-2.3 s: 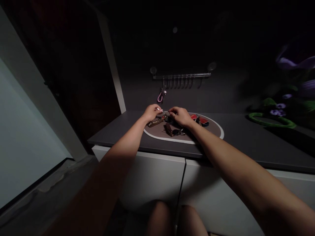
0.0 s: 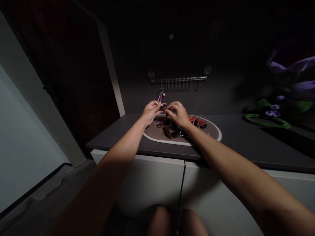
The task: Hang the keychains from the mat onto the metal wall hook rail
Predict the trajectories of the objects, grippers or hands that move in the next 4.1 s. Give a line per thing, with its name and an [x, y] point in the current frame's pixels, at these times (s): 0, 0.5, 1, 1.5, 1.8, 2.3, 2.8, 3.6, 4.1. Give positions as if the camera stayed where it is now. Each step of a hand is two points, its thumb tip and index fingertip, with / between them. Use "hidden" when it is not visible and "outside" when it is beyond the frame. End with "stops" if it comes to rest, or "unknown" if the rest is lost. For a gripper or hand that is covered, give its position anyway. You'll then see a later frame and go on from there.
dark strap keychain with metal ring: [165, 111] [166, 112] [169, 113] [166, 113] [166, 110] [167, 104] [169, 95] [167, 98] [167, 99]
left hand: [162, 102]/[159, 104] [159, 104]/[158, 105] [164, 107]/[163, 108] [165, 105]/[164, 107] [164, 104]/[164, 106] [160, 102]/[160, 103] [154, 105]/[156, 106] [154, 105]/[155, 106] [159, 108]/[159, 108]
right hand: [166, 110]/[166, 109] [168, 107]/[167, 108] [169, 105]/[169, 106] [167, 107]/[167, 108] [166, 107]/[167, 107] [165, 97]/[166, 98] [168, 87]/[168, 88] [168, 91]/[168, 92] [166, 99]/[168, 97]

